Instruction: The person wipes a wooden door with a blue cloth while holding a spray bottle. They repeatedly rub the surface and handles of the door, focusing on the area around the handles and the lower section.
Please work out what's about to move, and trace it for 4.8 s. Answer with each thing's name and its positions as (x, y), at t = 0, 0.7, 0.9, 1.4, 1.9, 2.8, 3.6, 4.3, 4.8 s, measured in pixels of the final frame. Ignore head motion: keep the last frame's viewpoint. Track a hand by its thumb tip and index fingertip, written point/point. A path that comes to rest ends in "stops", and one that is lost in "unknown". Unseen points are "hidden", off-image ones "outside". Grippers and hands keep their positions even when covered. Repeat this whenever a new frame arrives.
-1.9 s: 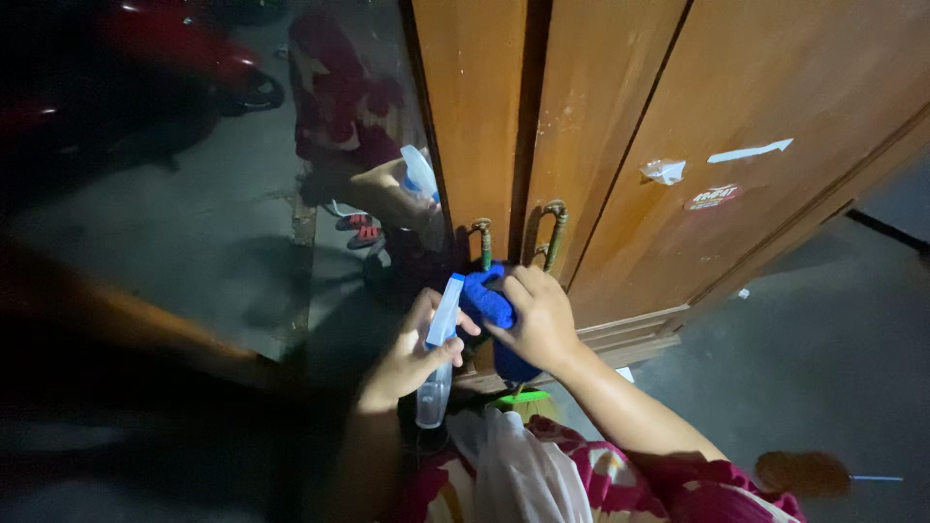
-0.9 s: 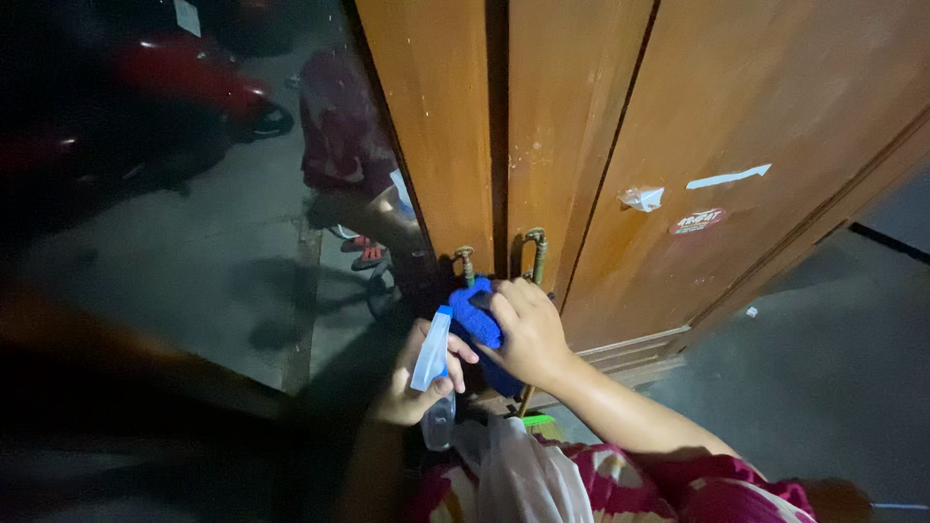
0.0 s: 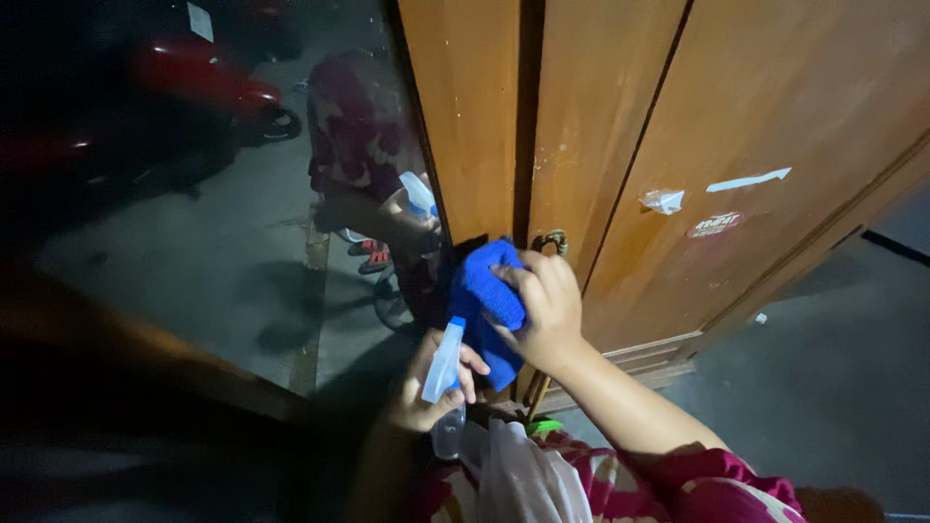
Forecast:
clear spray bottle with blue nozzle: (448, 388) (454, 394) (450, 393) (447, 395) (444, 391) (441, 396) (441, 394) (451, 392) (484, 389)
blue cloth: (490, 299) (485, 318) (490, 326) (490, 331) (484, 307) (497, 317) (479, 321) (506, 330) (538, 300)
left hand: (461, 394)/(458, 351) (477, 403)/(471, 373) (471, 397)/(462, 365) (467, 399)/(462, 357) (463, 395)/(458, 354) (462, 396)/(454, 355) (460, 397)/(450, 354) (473, 397)/(466, 350) (504, 393)/(489, 349)
right hand: (494, 316)/(507, 278) (485, 325)/(497, 292) (488, 335)/(500, 302) (486, 333)/(495, 300) (485, 320)/(496, 280) (489, 321)/(510, 315) (473, 331)/(480, 310) (509, 336)/(516, 316) (535, 309)/(550, 297)

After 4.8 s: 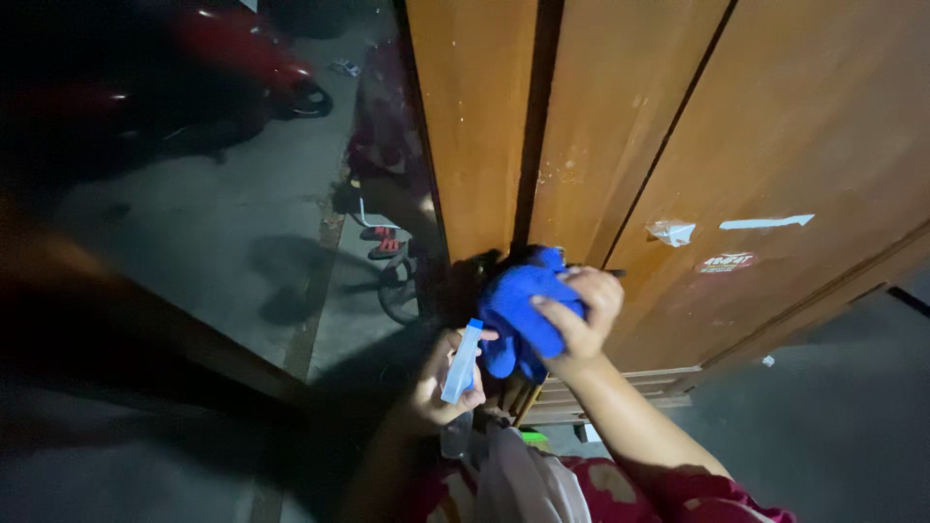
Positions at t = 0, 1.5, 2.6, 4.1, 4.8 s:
clear spray bottle with blue nozzle: (459, 388) (506, 413) (390, 404) (396, 412) (399, 410)
blue cloth: (525, 309) (554, 339) (475, 336) (439, 328) (426, 326)
left hand: (479, 396)/(471, 350) (530, 413)/(508, 353) (415, 420)/(415, 375) (420, 418)/(418, 363) (421, 416)/(417, 360)
right hand: (521, 318)/(537, 308) (556, 343)/(564, 317) (487, 340)/(490, 313) (437, 338)/(443, 318) (428, 342)/(431, 319)

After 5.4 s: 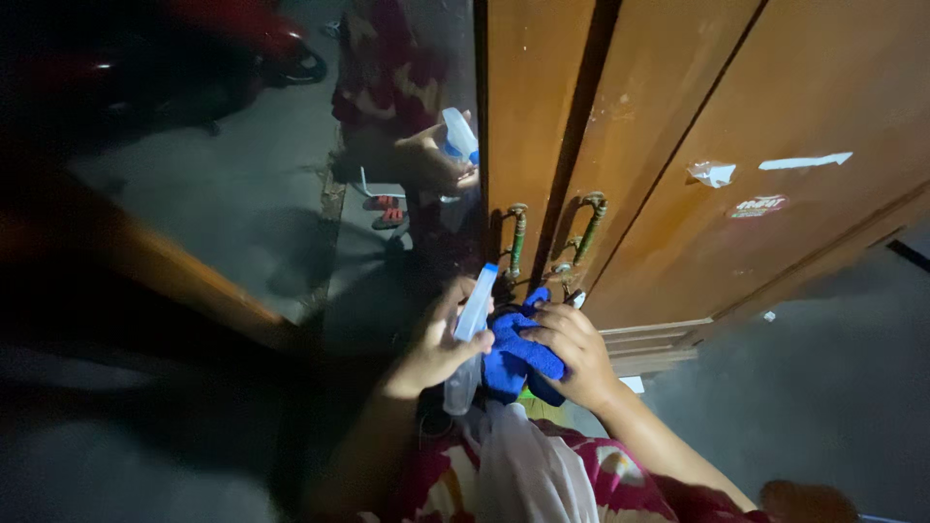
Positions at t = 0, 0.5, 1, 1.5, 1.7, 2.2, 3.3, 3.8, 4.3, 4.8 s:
clear spray bottle with blue nozzle: (469, 340) (480, 325) (484, 314) (485, 307) (483, 307) (463, 306) (418, 332) (434, 336) (427, 342) (446, 343)
blue cloth: (517, 353) (522, 358) (521, 359) (519, 357) (516, 357) (517, 346) (493, 317) (484, 283) (484, 335) (507, 300)
left hand: (493, 337)/(484, 306) (507, 311)/(502, 290) (508, 304)/(501, 279) (513, 307)/(507, 272) (508, 309)/(503, 275) (484, 304)/(472, 268) (435, 326)/(422, 293) (451, 330)/(441, 301) (444, 337)/(432, 306) (462, 334)/(451, 307)
right hand: (528, 354)/(526, 332) (530, 368)/(527, 342) (526, 367)/(524, 342) (525, 368)/(523, 342) (522, 368)/(520, 342) (518, 348)/(524, 328) (500, 320)/(505, 298) (486, 288)/(477, 256) (493, 341)/(496, 318) (511, 299)/(533, 269)

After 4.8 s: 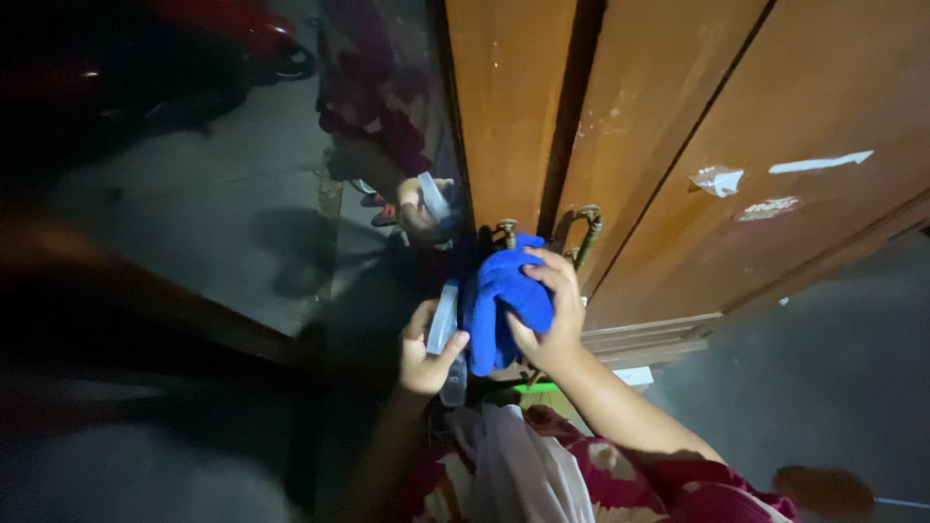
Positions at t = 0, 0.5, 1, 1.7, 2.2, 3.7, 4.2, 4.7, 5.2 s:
clear spray bottle with blue nozzle: (448, 344) (471, 337) (508, 336) (556, 346) (562, 334) (521, 354) (488, 350) (461, 344) (451, 349)
blue cloth: (506, 302) (574, 322) (592, 315) (627, 302) (702, 316) (587, 308) (559, 292) (556, 291) (520, 306)
left hand: (464, 335)/(451, 308) (488, 330)/(477, 297) (526, 329)/(513, 299) (576, 339)/(561, 316) (577, 325)/(565, 296) (537, 340)/(531, 312) (515, 343)/(505, 309) (488, 335)/(481, 308) (478, 336)/(472, 308)
right hand: (510, 300)/(531, 269) (570, 320)/(598, 301) (603, 310)/(619, 284) (633, 293)/(643, 252) (723, 305)/(726, 276) (591, 302)/(594, 268) (572, 284)/(586, 253) (553, 289)/(571, 280) (538, 303)/(538, 276)

